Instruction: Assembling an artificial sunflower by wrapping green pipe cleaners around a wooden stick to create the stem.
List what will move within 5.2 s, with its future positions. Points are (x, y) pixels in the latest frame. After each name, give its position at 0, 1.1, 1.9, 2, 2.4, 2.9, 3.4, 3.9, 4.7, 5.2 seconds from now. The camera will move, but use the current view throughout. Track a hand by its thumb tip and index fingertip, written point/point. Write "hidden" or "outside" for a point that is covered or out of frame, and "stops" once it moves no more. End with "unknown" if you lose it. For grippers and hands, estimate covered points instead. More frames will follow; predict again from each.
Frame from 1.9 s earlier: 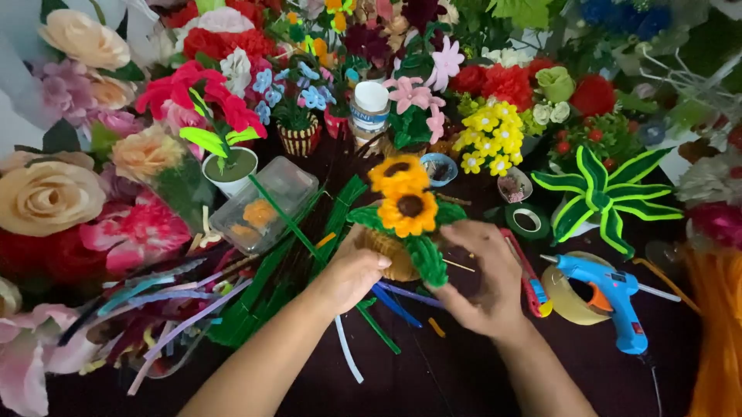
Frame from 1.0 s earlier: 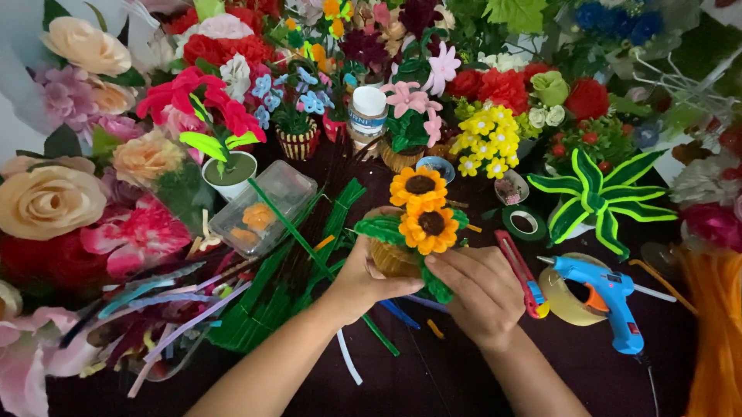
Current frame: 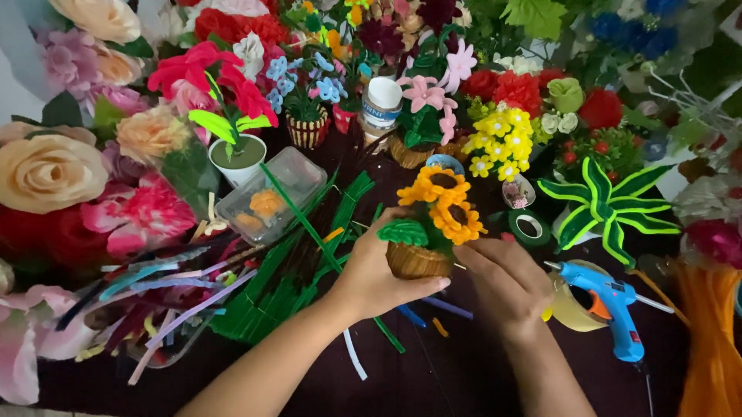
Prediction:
pipe-cleaner sunflowers in a wicker pot: (427, 227) (422, 226) (417, 220) (415, 218) (411, 215) (403, 213) (429, 210) (427, 220) (455, 206) (426, 198)
left hand: (443, 285)/(424, 229) (443, 275)/(423, 219) (431, 263)/(415, 221) (433, 256)/(414, 222) (432, 256)/(402, 206) (411, 273)/(411, 237) (428, 283)/(415, 207) (411, 258)/(413, 234) (366, 191)/(372, 180) (341, 181)/(342, 164)
right hand: (462, 244)/(454, 254) (468, 244)/(446, 245) (456, 256)/(446, 245) (476, 273)/(467, 239) (458, 240)/(463, 221) (432, 262)/(441, 210) (410, 260)/(456, 227) (405, 273)/(435, 221) (420, 242)/(479, 202) (397, 227)/(439, 193)

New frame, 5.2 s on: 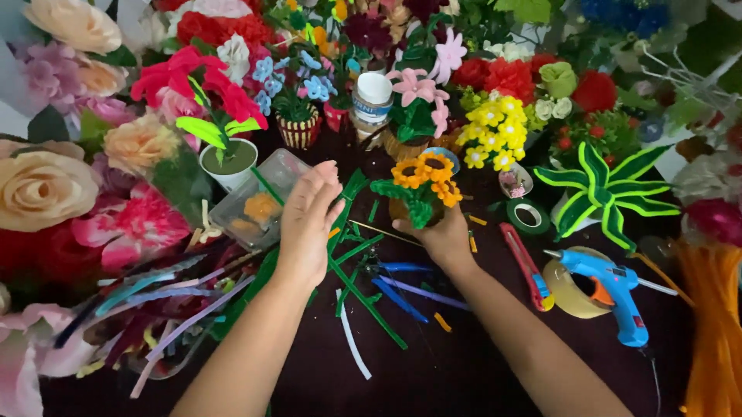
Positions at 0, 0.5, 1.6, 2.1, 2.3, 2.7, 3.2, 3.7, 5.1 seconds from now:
long green pipe cleaner: (333, 263) (333, 263) (333, 263) (333, 263) (333, 263) (333, 263) (333, 263) hidden (338, 228)
left hand: (332, 183)/(333, 165) (344, 186)/(342, 169) (403, 261)/(406, 225) (405, 263)/(406, 223) (405, 265)/(406, 223) (405, 263)/(404, 223) (376, 229)/(381, 215) (394, 236)/(405, 217) (299, 201)/(300, 192)
right hand: (393, 225)/(434, 188) (395, 230)/(432, 189) (433, 195)/(422, 176) (437, 191)/(423, 178) (434, 196)/(424, 167) (455, 182)/(443, 156) (470, 208)/(454, 205) (423, 220)/(423, 207) (365, 260)/(361, 246)

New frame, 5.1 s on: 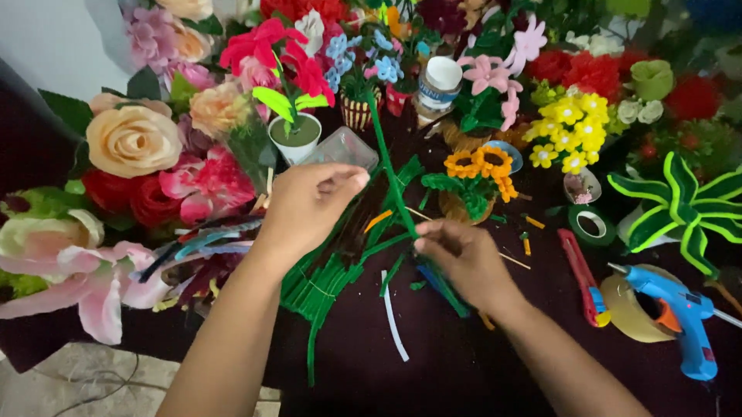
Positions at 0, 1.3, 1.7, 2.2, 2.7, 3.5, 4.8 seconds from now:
long green pipe cleaner: (401, 208) (322, 200) (370, 217) (366, 243) (375, 236) (385, 224) (380, 166)
long green pipe cleaner: (348, 266) (352, 270) (354, 271) (372, 252) (383, 239) (383, 232) (338, 261)
bundle of green pipe cleaners: (330, 264) (330, 264) (330, 264) (344, 268) (358, 259) (362, 259) (350, 265)
left hand: (363, 178)/(363, 170) (327, 135)/(334, 124) (394, 170)/(406, 163) (393, 192)/(401, 202) (404, 217)/(416, 212) (399, 207)/(400, 202) (397, 199)/(401, 229)
right hand: (415, 246)/(412, 232) (404, 230)/(410, 235) (399, 216)/(396, 217) (409, 214)/(408, 211) (452, 331)/(475, 286) (521, 242)/(526, 237) (497, 90)/(471, 90)

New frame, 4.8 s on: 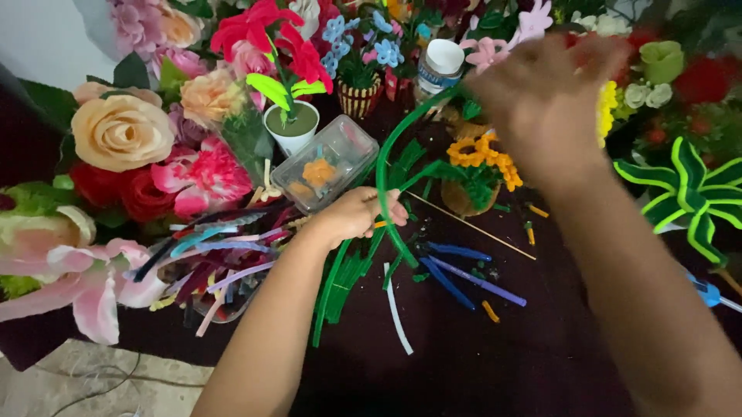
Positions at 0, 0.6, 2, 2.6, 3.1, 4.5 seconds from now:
long green pipe cleaner: (385, 156) (453, 78) (470, 227) (488, 237) (461, 233) (470, 206)
long green pipe cleaner: (340, 255) (427, 187) stops
bundle of green pipe cleaners: (354, 261) (390, 257) stops
left hand: (399, 189)/(404, 220) (393, 143)/(401, 136) (481, 171)/(471, 144) (509, 206)/(507, 161) (469, 166)/(466, 147) (464, 158)/(494, 162)
right hand: (505, 73)/(478, 74) (518, 199)/(509, 203) (507, 256)/(474, 239) (514, 204)/(505, 211) (488, 226)/(478, 219) (475, 226)/(460, 255)

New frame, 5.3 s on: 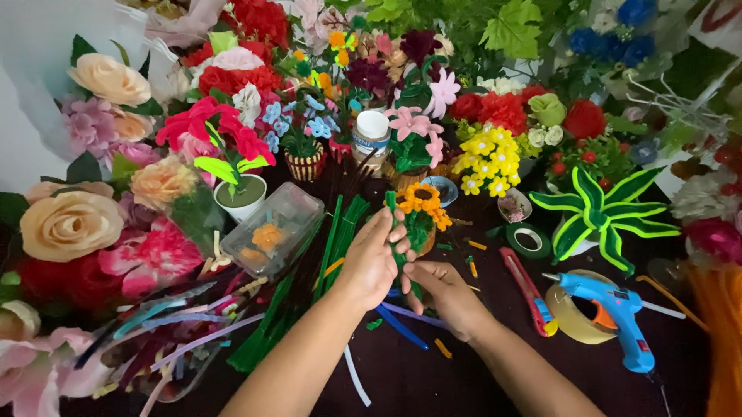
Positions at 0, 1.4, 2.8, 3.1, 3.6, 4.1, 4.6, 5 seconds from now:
long green pipe cleaner: (402, 249) (392, 252) (376, 229) (386, 209) (348, 189) (351, 183) (364, 188) (379, 196)
blue-handled cutting pliers: (398, 320) (398, 320) (398, 320) (398, 320) (395, 295) (422, 257) (417, 256) (414, 265)
left hand: (385, 210)/(400, 220) (372, 206)/(386, 216) (341, 199)/(361, 202) (416, 230)/(421, 225) (374, 198)/(378, 187) (371, 196)/(373, 185) (380, 200)/(382, 190) (395, 210)/(396, 200)
right hand: (406, 264)/(404, 295) (403, 270)/(411, 277) (406, 265)/(407, 253) (416, 256)/(416, 245) (396, 320)/(397, 279) (412, 274)/(418, 238) (412, 272)/(419, 235) (408, 281)/(412, 240)

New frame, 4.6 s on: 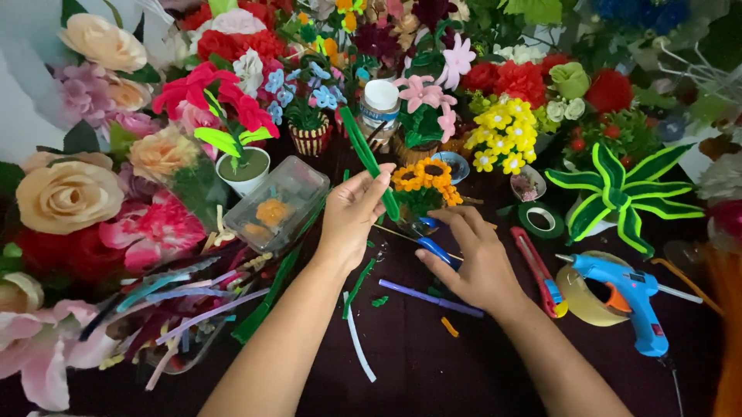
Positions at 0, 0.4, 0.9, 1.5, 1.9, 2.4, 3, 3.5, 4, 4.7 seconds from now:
long green pipe cleaner: (371, 163) (386, 173) (383, 171) (390, 175) (394, 177) (401, 178) (344, 152) (401, 175) (405, 173) (440, 200)
blue-handled cutting pliers: (427, 236) (424, 246) (426, 240) (428, 243) (429, 245) (428, 249) (394, 278) (410, 283) stops
left hand: (387, 177)/(390, 167) (403, 187)/(405, 177) (402, 184)/(402, 173) (406, 189)/(406, 177) (411, 193)/(412, 181) (419, 196)/(420, 183) (369, 166)/(368, 154) (427, 199)/(426, 181) (426, 199)/(427, 180) (432, 214)/(440, 199)
right hand: (420, 252)/(427, 214) (416, 261)/(421, 220) (421, 253)/(430, 214) (420, 255)/(430, 214) (421, 256)/(432, 222) (420, 260)/(429, 233) (388, 298)/(399, 262) (430, 233)/(419, 236) (435, 233)/(433, 246) (449, 235)/(448, 236)

